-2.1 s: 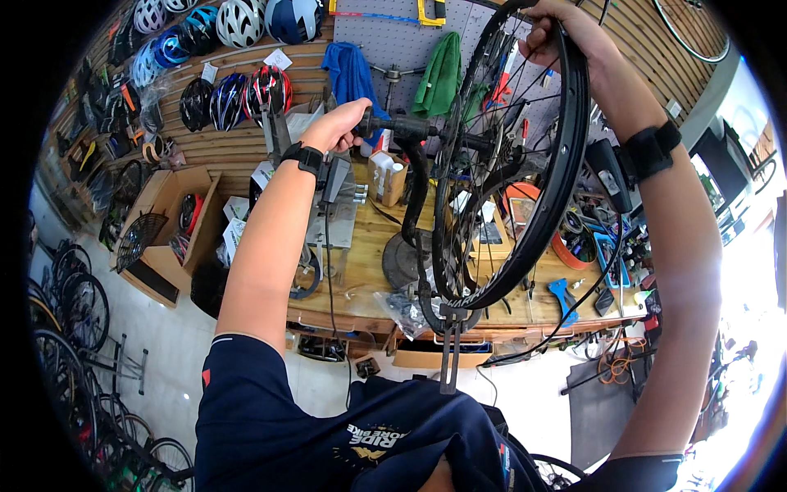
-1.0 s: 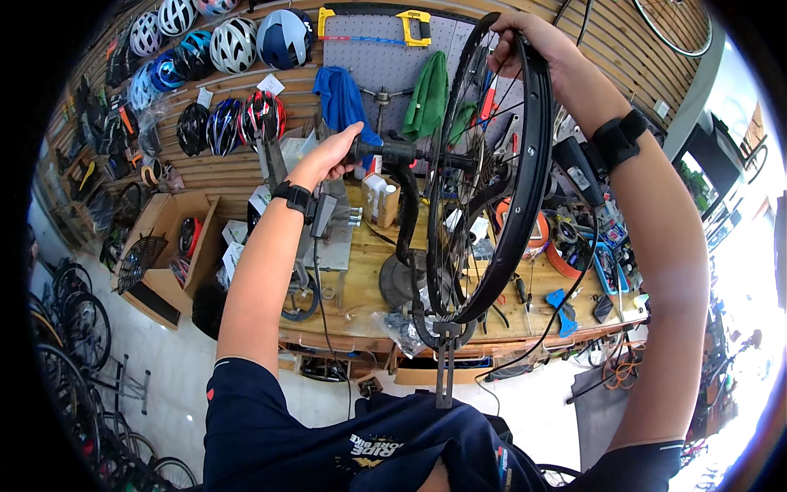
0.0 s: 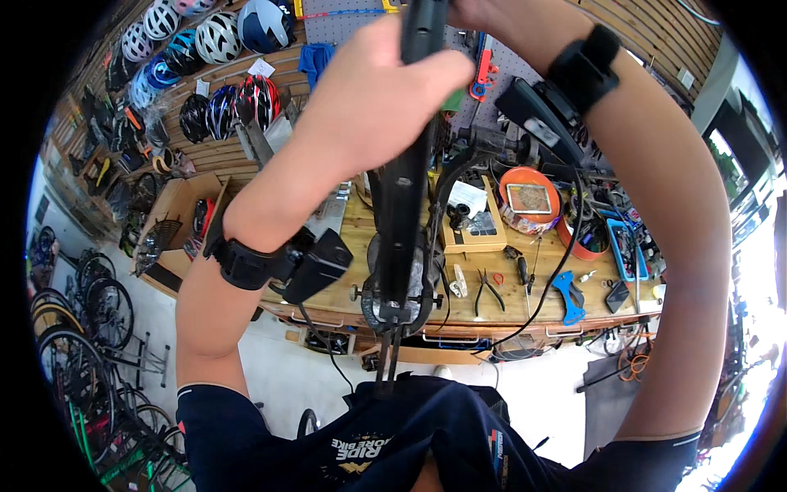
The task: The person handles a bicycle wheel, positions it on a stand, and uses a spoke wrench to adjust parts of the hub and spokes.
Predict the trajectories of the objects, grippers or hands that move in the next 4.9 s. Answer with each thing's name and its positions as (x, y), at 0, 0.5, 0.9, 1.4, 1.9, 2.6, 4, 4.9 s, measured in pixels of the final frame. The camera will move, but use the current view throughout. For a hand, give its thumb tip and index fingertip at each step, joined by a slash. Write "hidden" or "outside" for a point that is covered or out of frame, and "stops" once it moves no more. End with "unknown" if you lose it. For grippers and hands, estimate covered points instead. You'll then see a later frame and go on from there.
black bicycle wheel with cassette: (409, 160) (422, 127) (420, 123) (419, 125) (422, 127) (426, 136) stops
black truing stand knob: hidden (545, 153) (544, 154) (544, 154) (542, 158) (541, 151) (531, 142) hidden
left hand: (447, 66)/(440, 62) (452, 71)/(450, 69) (426, 71)/(429, 64) (425, 107)/(427, 85) (435, 252)/(412, 164) (269, 194)/(273, 180) (321, 99)/(325, 110) (339, 97)/(335, 109)
right hand: outside (539, 143)/(535, 143) (541, 126)/(523, 161) (546, 135)/(533, 138) (538, 142)/(535, 151) (538, 128)/(536, 131) (546, 116)/(546, 135) (541, 125)/(538, 135)

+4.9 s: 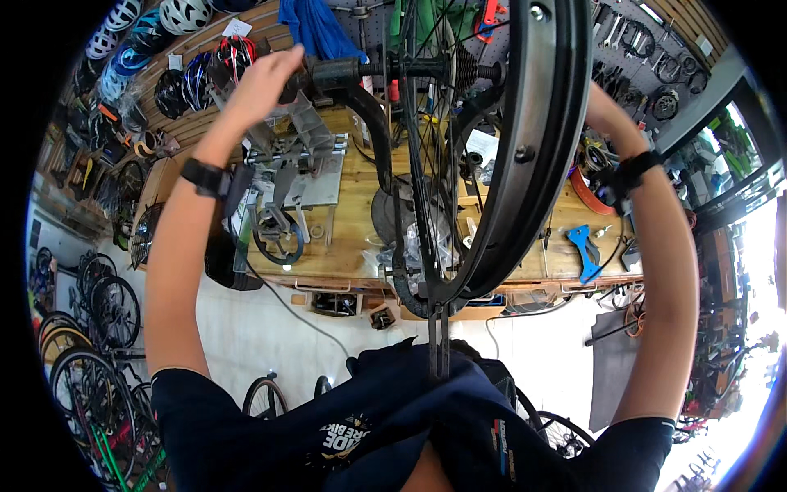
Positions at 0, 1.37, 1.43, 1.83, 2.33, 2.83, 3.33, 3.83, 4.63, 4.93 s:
red spoke wrench: (516, 232) (516, 232) (516, 232) (516, 232) (516, 232) (516, 232) (516, 232) (521, 242) (531, 263) (530, 307)
left hand: (301, 46)/(299, 62) (250, 116)/(257, 96) (257, 146)/(259, 124) (295, 354)/(300, 354) (368, 414)/(368, 420) (371, 406)/(373, 408) (384, 442)/(387, 441) (378, 432)/(378, 430) (372, 255)/(368, 222) (414, 209)/(408, 187)
right hand: (552, 61)/(546, 73) (561, 138)/(564, 147) (565, 191)/(572, 197) (590, 254)/(594, 254) (604, 243)/(611, 238) (516, 255)/(518, 243) (516, 210)/(518, 206) (508, 243)/(509, 237) (532, 260)/(528, 263) (532, 304)/(527, 303)

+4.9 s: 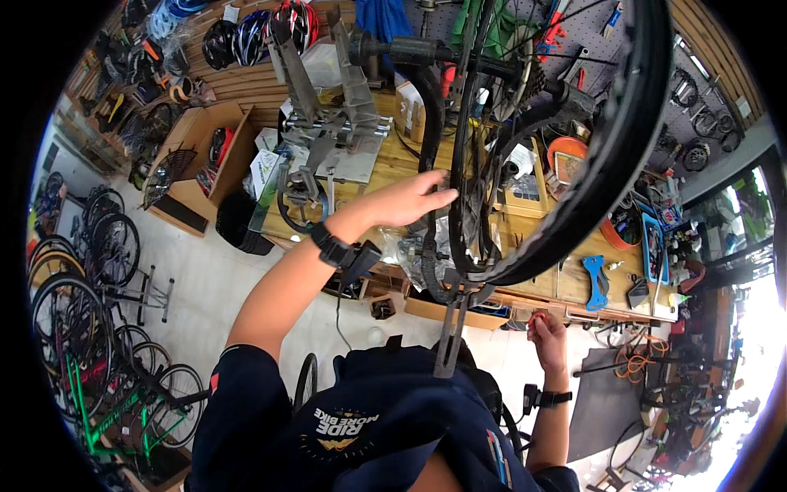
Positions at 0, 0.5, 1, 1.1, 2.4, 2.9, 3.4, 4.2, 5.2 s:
black bicycle wheel with cassette: (498, 71) (498, 70) (496, 69) (496, 70) (503, 71) (505, 69) (507, 71) (505, 74) (471, 66)
red spoke wrench: (537, 319) (546, 352) (544, 341) (543, 342) (546, 343) (545, 343) (544, 353) (558, 278) (464, 223)
left hand: (453, 198)/(448, 178) (448, 204)/(466, 184) (459, 208)/(499, 172) (463, 201)/(502, 159) (446, 190)/(447, 156) (449, 193)/(448, 157) (462, 183)/(462, 155) (475, 194)/(464, 157) (461, 203)/(457, 170)
right hand: (539, 318)/(534, 316) (552, 351)/(548, 346) (549, 340)/(545, 337) (548, 341)/(544, 338) (552, 343)/(548, 339) (553, 342)/(549, 338) (553, 353)/(550, 345) (556, 281)/(551, 273) (451, 242)/(455, 227)

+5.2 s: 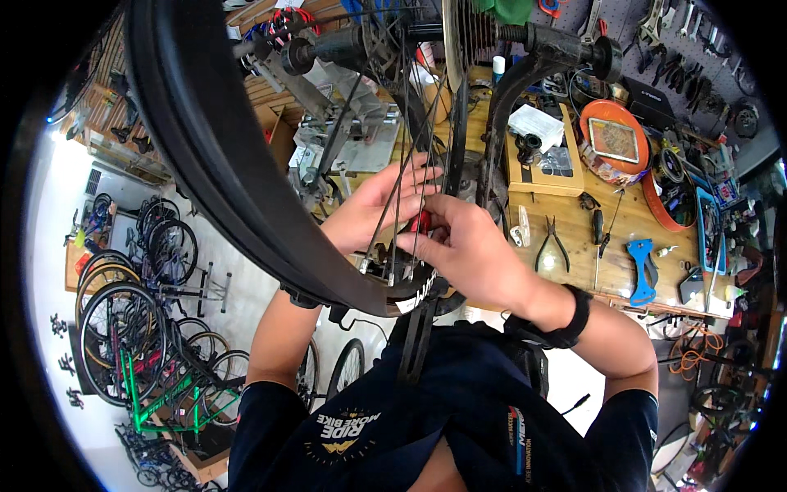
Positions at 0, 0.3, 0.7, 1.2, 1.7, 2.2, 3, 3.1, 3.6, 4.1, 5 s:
red spoke wrench: (421, 223) (426, 226) (429, 226) (429, 221) (425, 222) (423, 223) (417, 217) (421, 215) (423, 227) (434, 181) (425, 222)
left hand: (420, 199)/(430, 157) (425, 199)/(434, 164) (428, 213)/(436, 172) (425, 221)/(424, 186) (437, 223)/(419, 236) (436, 221)/(410, 237) (314, 237)/(334, 233) (374, 310)/(371, 308) (412, 375)/(408, 375) (385, 189)/(379, 154) (429, 181)/(436, 148)
right hand: (409, 244)/(421, 225) (411, 239)/(432, 226) (416, 233)/(426, 205) (428, 235)/(406, 209) (443, 236)/(442, 199) (455, 233)/(451, 214) (406, 224)/(432, 207) (412, 222)/(424, 202) (424, 237)/(407, 213) (441, 186)/(449, 185) (414, 238)/(423, 235)

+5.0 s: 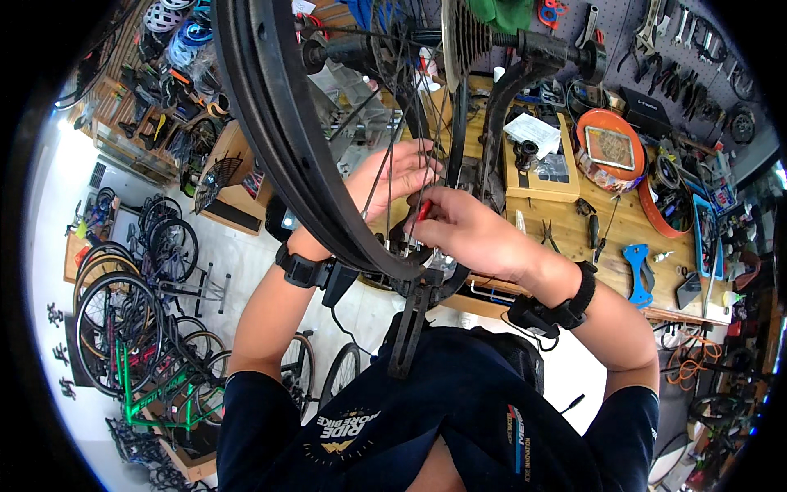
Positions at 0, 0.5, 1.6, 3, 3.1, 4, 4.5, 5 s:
left hand: (428, 174)/(435, 146) (426, 175)/(427, 149) (404, 223)/(436, 207) (384, 143)/(394, 141) (398, 123)/(399, 114) (431, 162)/(429, 130) (428, 164)/(429, 131) (423, 166)/(422, 158)
right hand: (413, 227)/(422, 225) (412, 229)/(407, 238) (470, 220)/(471, 213) (428, 215)/(427, 213) (432, 212)/(433, 214) (430, 212)/(425, 206) (414, 230)/(413, 223) (413, 230)/(402, 218)

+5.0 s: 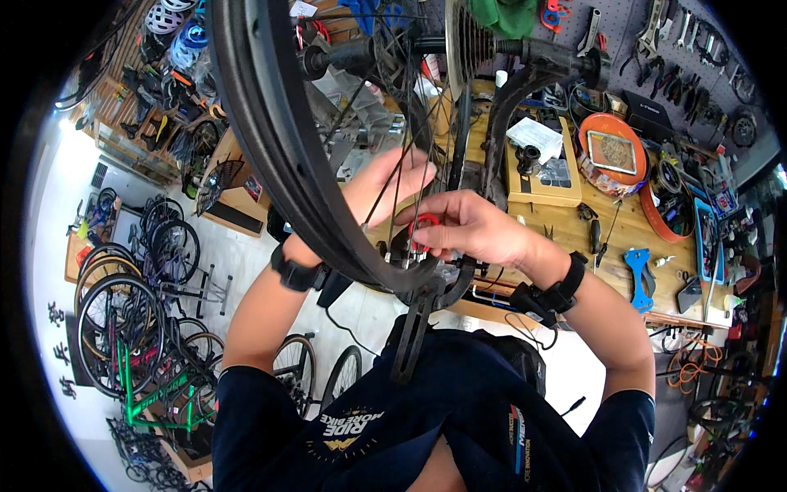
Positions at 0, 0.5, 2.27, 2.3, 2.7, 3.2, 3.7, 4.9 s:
left hand: (426, 175)/(425, 166) (431, 234)/(414, 238) (421, 192)/(425, 153) (422, 191)/(426, 153) (424, 191)/(429, 154) (427, 193)/(429, 154) (425, 193)/(428, 154) (440, 227)/(421, 240)
right hand: (416, 239)/(404, 227) (434, 229)/(447, 199) (432, 217)/(425, 218) (434, 214)/(427, 215) (415, 231)/(412, 232) (417, 233)/(425, 231) (406, 231)/(422, 234) (449, 197)/(457, 183)

